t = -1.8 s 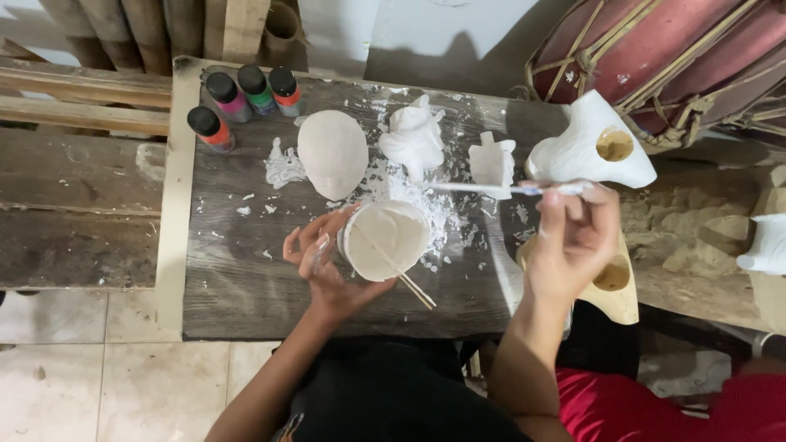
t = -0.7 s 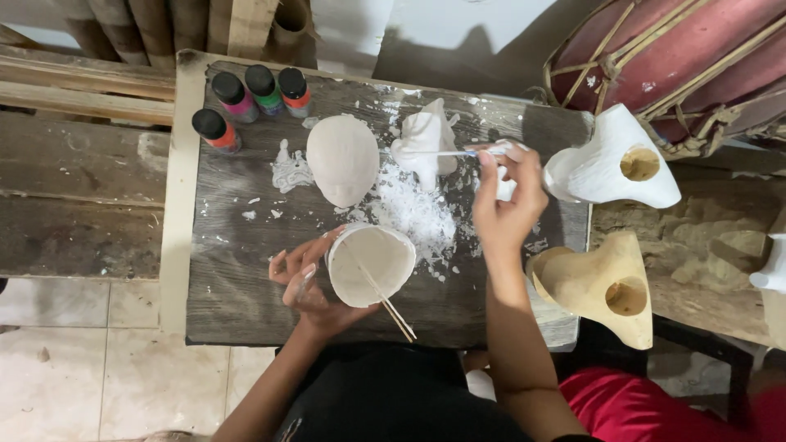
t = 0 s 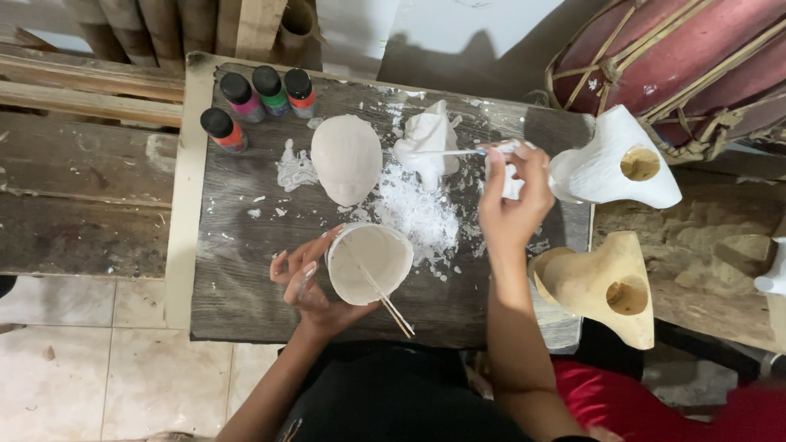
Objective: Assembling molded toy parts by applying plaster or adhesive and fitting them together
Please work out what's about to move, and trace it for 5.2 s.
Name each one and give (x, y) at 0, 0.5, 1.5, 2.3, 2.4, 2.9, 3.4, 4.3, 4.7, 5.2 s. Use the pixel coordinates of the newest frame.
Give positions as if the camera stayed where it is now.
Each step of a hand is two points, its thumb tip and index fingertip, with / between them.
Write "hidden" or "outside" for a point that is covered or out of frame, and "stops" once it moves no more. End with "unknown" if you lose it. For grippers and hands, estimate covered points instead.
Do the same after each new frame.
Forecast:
white plastic cup: (370, 263) (382, 264) (377, 261) (374, 259) (374, 260) (363, 274) (355, 276) (347, 270) (350, 270) (357, 265)
blue-handled paintbrush: (464, 152) (471, 150) (491, 177) (448, 262) (417, 273) (365, 287) (358, 291) (352, 291) (353, 287) (357, 283)
pair of thin wooden sticks: (389, 307) (401, 309) (394, 303) (392, 304) (388, 302) (376, 320) (368, 325) (359, 321) (361, 321) (372, 311)
large white ornate puppet head: (426, 144) (426, 144) (426, 144) (426, 144) (426, 144) (426, 144) (428, 147) (431, 173) (432, 202) (432, 202)
left hand: (396, 288)/(315, 273) (404, 292)/(330, 273) (400, 288)/(326, 267) (395, 286)/(323, 265) (393, 287)/(323, 267) (393, 295)/(313, 277) (387, 302)/(309, 277) (380, 295)/(301, 275) stops
right hand: (497, 149)/(504, 149) (504, 146)/(515, 149) (517, 173)/(527, 176) (473, 269)/(475, 278) (431, 280)/(429, 282) (432, 213)/(448, 216) (422, 200)/(439, 202) (423, 215)/(442, 228) (423, 248)/(443, 256) (436, 256)/(449, 254)

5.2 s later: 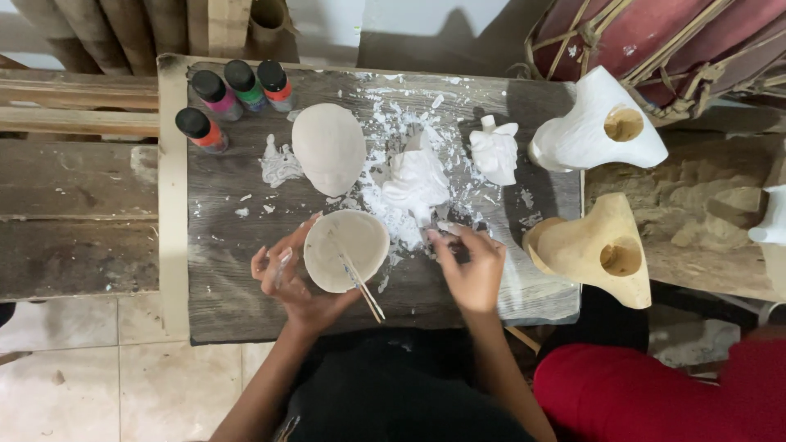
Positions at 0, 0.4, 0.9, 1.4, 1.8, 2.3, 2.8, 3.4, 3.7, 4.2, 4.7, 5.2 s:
white plastic cup: (346, 250) (369, 249) (383, 237) (396, 242) (404, 250) (404, 242) (403, 213) (433, 165) (447, 168) (470, 211) (437, 258) (427, 274)
blue-handled paintbrush: (348, 268) (371, 274) (384, 266) (389, 272) (396, 277) (398, 276) (439, 234) (460, 177) (484, 185) hidden hidden hidden
pair of thin wooden sticks: (366, 295) (397, 301) (423, 302) (426, 259) (392, 251) (380, 248) (381, 234) (415, 205) (437, 215) (472, 227) (434, 272) (438, 285)
left hand: (377, 276)/(292, 259) (397, 280)/(311, 262) (399, 259)/(326, 279) (408, 251)/(327, 282) (410, 285)/(378, 265) (413, 269)/(389, 227) (402, 236)/(391, 211) (425, 191)/(426, 169) (443, 200)/(442, 176) (460, 232)/(466, 223) (418, 298)/(416, 257) (423, 306)/(420, 277)
right hand: (428, 236)/(441, 233) (458, 242)/(469, 239) (451, 332)/(451, 308) (466, 292)/(463, 290) (419, 276)/(423, 245) (412, 304)/(421, 291) (456, 249)/(451, 235) (489, 206)/(462, 191) (524, 201)/(490, 189) (513, 253)/(491, 258) (449, 286)/(447, 280) (438, 308)/(427, 307)

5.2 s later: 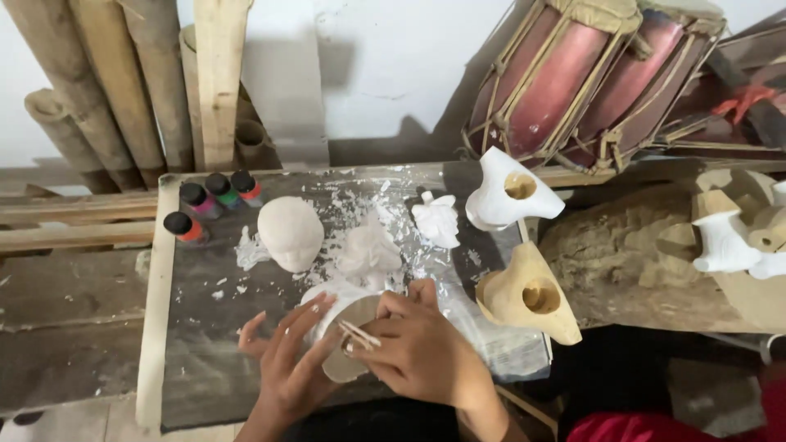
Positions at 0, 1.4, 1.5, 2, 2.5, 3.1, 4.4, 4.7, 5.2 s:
white plastic cup: (349, 325) (308, 309) (306, 308) (308, 305) (309, 306) (309, 305) (306, 310) stops
blue-handled paintbrush: hidden (424, 222) (422, 216) (393, 202) (401, 204) (411, 227) (404, 235) (404, 234) (400, 256)
pair of thin wooden sticks: (359, 334) (346, 292) (344, 292) (342, 289) (344, 291) (343, 290) (340, 294) stops
left hand: (348, 355)/(341, 328) (328, 330)/(285, 307) (327, 329)/(284, 306) (330, 329)/(285, 300) (329, 328)/(285, 301) (333, 330)/(286, 301) (333, 330)/(285, 303) (334, 331)/(286, 304) (329, 332)/(279, 306)
right hand: (357, 354)/(348, 355) (460, 218)/(458, 219) (456, 213)/(457, 213) (418, 195)/(418, 195) (425, 201)/(424, 199) (433, 229)/(435, 232) (424, 237)/(427, 239) (427, 235)/(427, 237) (429, 258)/(426, 257)

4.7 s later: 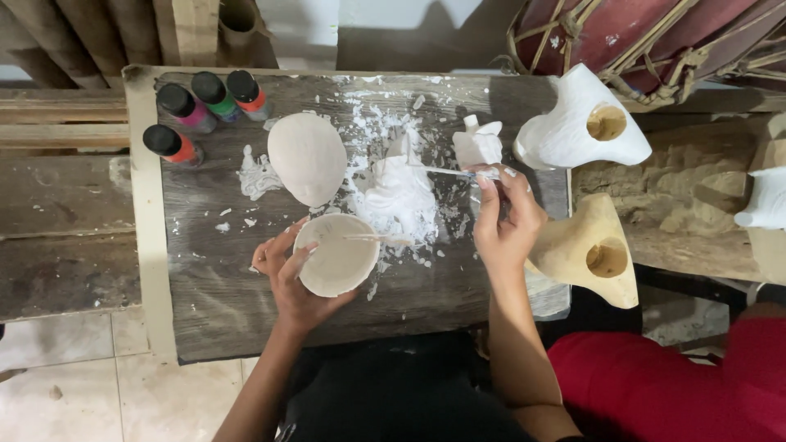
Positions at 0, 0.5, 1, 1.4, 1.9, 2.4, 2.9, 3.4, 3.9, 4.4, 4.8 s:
white plastic cup: (336, 254) (335, 257) (333, 258) (335, 257) (334, 257) (337, 257) (365, 266) (365, 256) (362, 228) (316, 219) (315, 244)
blue-handled paintbrush: (458, 172) (451, 198) (446, 207) (459, 205) (467, 206) (475, 209) (446, 327) (451, 300) (456, 276) (509, 221) (457, 195)
pair of thin wooden sticks: (376, 237) (377, 241) (376, 240) (375, 241) (374, 239) (378, 240) (448, 274) (462, 274) (409, 222) (369, 205) (353, 237)
left hand: (366, 276)/(315, 250) (362, 278)/(309, 253) (361, 276)/(285, 251) (364, 277)/(289, 243) (360, 276)/(296, 240) (357, 279)/(317, 234) (340, 264)/(308, 286) (340, 263)/(310, 300) (373, 251)/(299, 213) (348, 255)/(262, 229) (348, 266)/(275, 229)
right hand: (488, 176)/(487, 178) (487, 204)/(484, 203) (480, 218)/(478, 216) (490, 209)/(489, 211) (496, 210)/(493, 209) (509, 217)/(512, 217) (466, 340)/(460, 340) (393, 310)/(373, 307) (502, 293)/(502, 297) (575, 240)/(577, 238) (499, 204)/(504, 205)

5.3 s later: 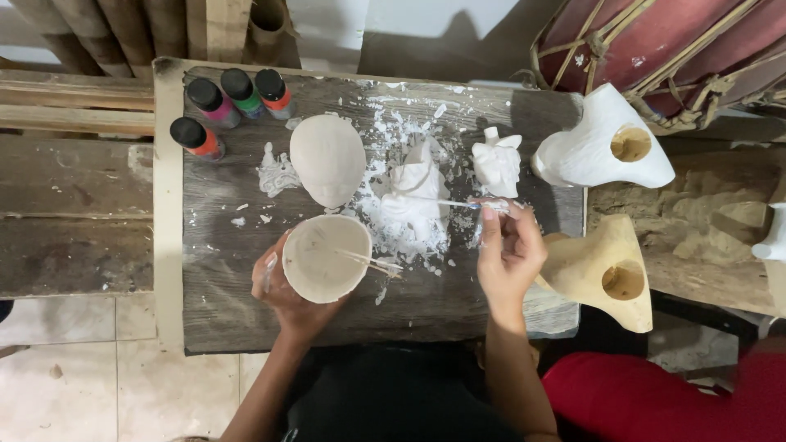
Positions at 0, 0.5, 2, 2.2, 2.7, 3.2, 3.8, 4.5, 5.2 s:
white plastic cup: (327, 258) (319, 250) (311, 253) (314, 251) stops
blue-handled paintbrush: (454, 203) (451, 201) (472, 222) (450, 229) (468, 223) (471, 225) (467, 233) (478, 215) (492, 205)
left hand: (346, 270)/(293, 247) (341, 262)/(279, 252) (347, 272)/(270, 255) (351, 270)/(281, 240) (363, 284)/(291, 320) (356, 281)/(280, 312) (351, 283)/(284, 298) (351, 280)/(279, 274) (360, 277)/(296, 271)
right hand: (492, 212)/(491, 207) (483, 214)/(482, 207) (506, 234)/(505, 230) (477, 233)/(476, 232) (498, 234)/(497, 231) (501, 235)/(500, 235) (500, 241)/(497, 241) (501, 221)/(502, 222) (525, 209)/(526, 209)

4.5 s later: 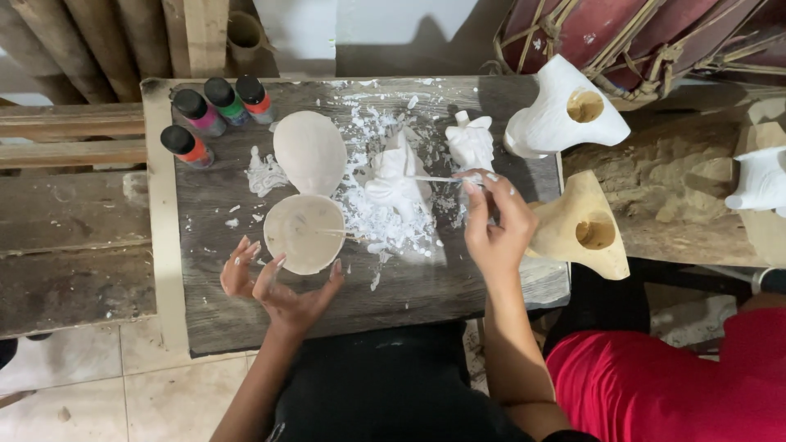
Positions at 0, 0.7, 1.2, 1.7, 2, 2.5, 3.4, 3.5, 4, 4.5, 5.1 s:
blue-handled paintbrush: (447, 179) (461, 173) (451, 161) (444, 148) (456, 166) (449, 161) (445, 175) (446, 177) (447, 181) (449, 179) (403, 219)
left hand: (338, 258)/(269, 253) (346, 253)/(284, 246) (357, 251)/(316, 249) (357, 249)/(320, 246) (359, 251)/(318, 243) (358, 242)/(323, 241) (370, 260)/(351, 264) (374, 275)/(360, 292) (409, 272)/(399, 254) (408, 255)/(402, 242) (404, 257)/(401, 243)
right hand: (468, 182)/(469, 183) (492, 173)/(492, 172) (482, 157)/(482, 159) (474, 143)/(471, 142) (479, 164)/(480, 161) (477, 160)/(479, 162) (469, 173)/(475, 174) (471, 172)/(478, 173) (470, 181)/(469, 183) (482, 180)/(483, 179) (433, 221)/(447, 212)

